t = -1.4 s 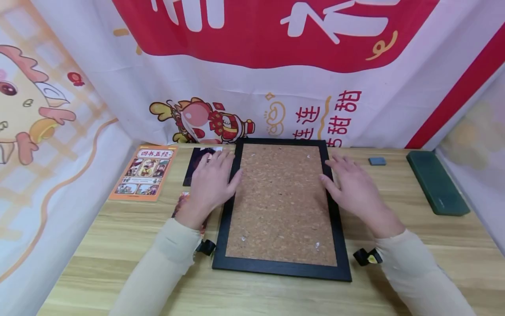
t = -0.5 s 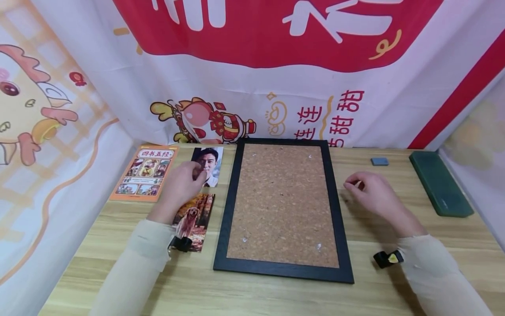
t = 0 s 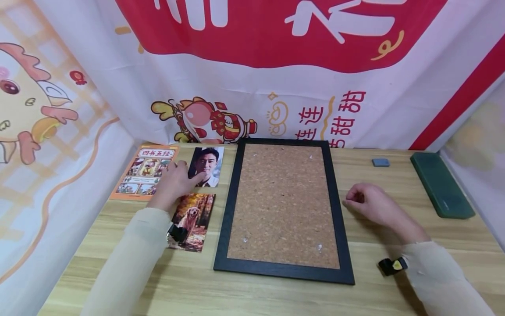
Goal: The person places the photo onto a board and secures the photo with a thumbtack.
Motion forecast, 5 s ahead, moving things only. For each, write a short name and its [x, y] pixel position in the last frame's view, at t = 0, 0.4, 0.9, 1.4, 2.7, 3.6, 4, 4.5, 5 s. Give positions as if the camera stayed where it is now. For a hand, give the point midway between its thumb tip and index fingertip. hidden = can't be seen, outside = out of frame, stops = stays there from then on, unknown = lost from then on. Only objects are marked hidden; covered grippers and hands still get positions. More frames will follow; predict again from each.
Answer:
portrait photo of a man: [205, 167] [204, 167] [205, 166] [200, 166] [250, 164] [274, 168] [282, 167] stops
small clear thumbtack: [345, 203] [346, 204] [347, 199] [343, 194] [339, 189] [329, 188] [321, 185] [305, 169] [287, 152]
left hand: [191, 169] [193, 172] [187, 167] [183, 161] [233, 160] [260, 162] [268, 162] stops
right hand: [341, 201] [342, 203] [344, 199] [339, 193] [335, 184] [325, 182] [316, 180] [301, 163] [284, 149]

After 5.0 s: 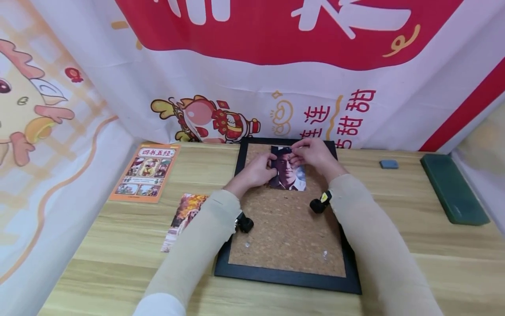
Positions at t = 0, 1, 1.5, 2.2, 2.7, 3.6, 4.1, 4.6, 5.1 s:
photo of a dog in autumn leaves: [185, 221] [185, 221] [185, 221] [185, 221] [185, 221] [185, 221] [185, 221] [185, 221] [193, 234]
left hand: [272, 163] [271, 164] [273, 164] [273, 165] [272, 163] [240, 171] [207, 186] [184, 204] [184, 211]
right hand: [288, 149] [282, 147] [285, 148] [286, 151] [287, 149] [322, 164] [342, 186] [357, 203] [358, 209]

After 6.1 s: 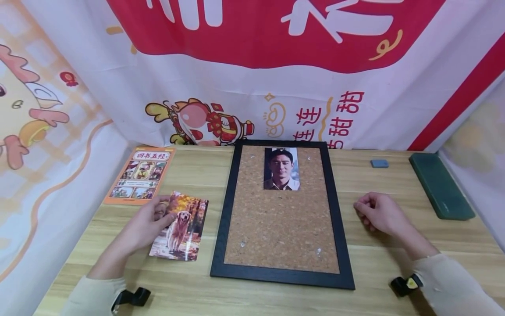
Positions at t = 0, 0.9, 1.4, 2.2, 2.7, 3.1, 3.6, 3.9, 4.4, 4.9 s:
photo of a dog in autumn leaves: [181, 226] [182, 225] [199, 222] [235, 222] [259, 225] [273, 224] [281, 223] stops
small clear thumbtack: [356, 206] [356, 204] [353, 205] [347, 200] [336, 198] [325, 199] [308, 199] [293, 198] [281, 196] [280, 196]
left hand: [172, 207] [173, 203] [188, 200] [224, 205] [245, 207] [260, 207] [267, 207] stops
right hand: [352, 206] [353, 200] [350, 197] [343, 195] [333, 198] [322, 198] [305, 199] [292, 196] [279, 197] [277, 195]

